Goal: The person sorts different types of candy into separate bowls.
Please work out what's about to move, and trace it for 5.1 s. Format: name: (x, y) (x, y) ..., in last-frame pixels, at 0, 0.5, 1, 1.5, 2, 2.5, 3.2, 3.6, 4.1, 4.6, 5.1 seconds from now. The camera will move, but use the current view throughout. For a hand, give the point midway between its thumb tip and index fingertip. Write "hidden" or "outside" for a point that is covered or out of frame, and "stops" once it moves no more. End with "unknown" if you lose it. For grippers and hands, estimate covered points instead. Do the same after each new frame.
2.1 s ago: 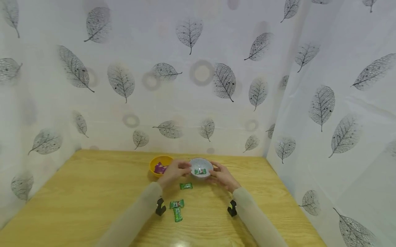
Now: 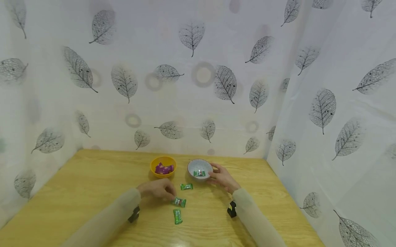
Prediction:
green and white wrapped candy: (179, 202) (179, 196) (186, 186) (189, 178) (194, 170) stops
green wrapped candy: (187, 187) (187, 187) (187, 187) (187, 187) (187, 187) (187, 187) (187, 187) (187, 187) (187, 187) (186, 196) (185, 201)
left hand: (174, 199) (175, 194) (181, 186) (184, 180) (190, 172) (191, 172) (186, 179) (183, 187) (185, 189) (183, 196) (182, 198)

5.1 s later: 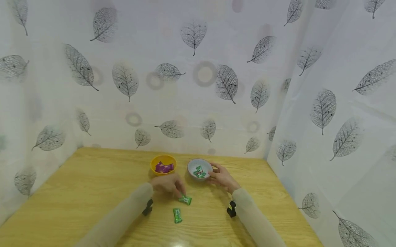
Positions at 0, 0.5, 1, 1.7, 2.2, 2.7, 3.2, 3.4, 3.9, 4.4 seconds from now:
green wrapped candy: (185, 200) (188, 192) (192, 175) (196, 170) hidden hidden hidden hidden hidden hidden
left hand: (182, 197) (185, 190) (189, 174) (193, 166) (190, 176) (185, 191) (180, 201) (178, 206) (176, 212) (175, 213)

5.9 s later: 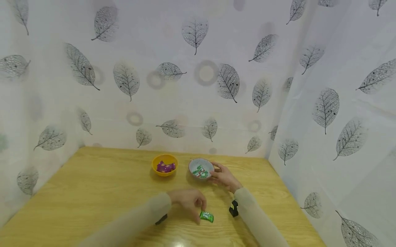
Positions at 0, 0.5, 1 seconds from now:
green wrapped candy: (207, 216) (207, 215) (205, 204)
left hand: (202, 217) (203, 217) (200, 206)

